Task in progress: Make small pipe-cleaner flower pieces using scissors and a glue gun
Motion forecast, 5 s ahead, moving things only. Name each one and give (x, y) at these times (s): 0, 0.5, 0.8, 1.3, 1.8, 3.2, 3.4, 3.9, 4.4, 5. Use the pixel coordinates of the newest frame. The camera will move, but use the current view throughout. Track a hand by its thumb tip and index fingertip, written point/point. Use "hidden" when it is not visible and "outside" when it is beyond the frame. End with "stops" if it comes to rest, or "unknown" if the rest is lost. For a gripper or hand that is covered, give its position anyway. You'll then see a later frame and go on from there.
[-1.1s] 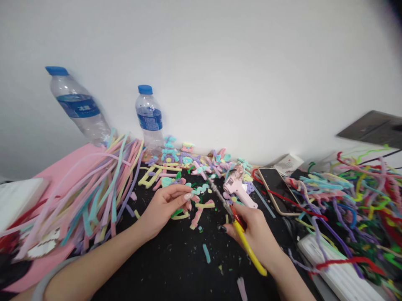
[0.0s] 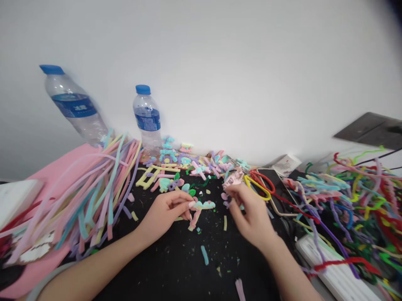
scissors with red and yellow handles: (250, 176) (250, 176) (250, 176) (250, 176) (250, 176) (250, 176) (249, 175) (283, 175) (219, 212) (215, 219)
short wavy mint pipe cleaner: (203, 205) (205, 204) (204, 207) (205, 205) (204, 207) (196, 200) (195, 200) (189, 190) (186, 192) (188, 194)
left hand: (195, 203)/(195, 205) (189, 197)/(191, 196) (190, 206)/(200, 207) (189, 209)/(200, 210) (189, 208)/(201, 209) (190, 204)/(196, 202) (190, 201)/(194, 203) (187, 192)/(188, 194) (183, 190)/(184, 197) (186, 196)/(185, 209)
right hand: (233, 199)/(227, 191) (219, 200)/(222, 210) (214, 201)/(214, 210) (223, 201)/(216, 199) (218, 206)/(212, 208) (261, 186)/(258, 174) (258, 188)/(257, 175) (272, 185)/(277, 187) (217, 223)/(227, 218) (211, 230)/(226, 227)

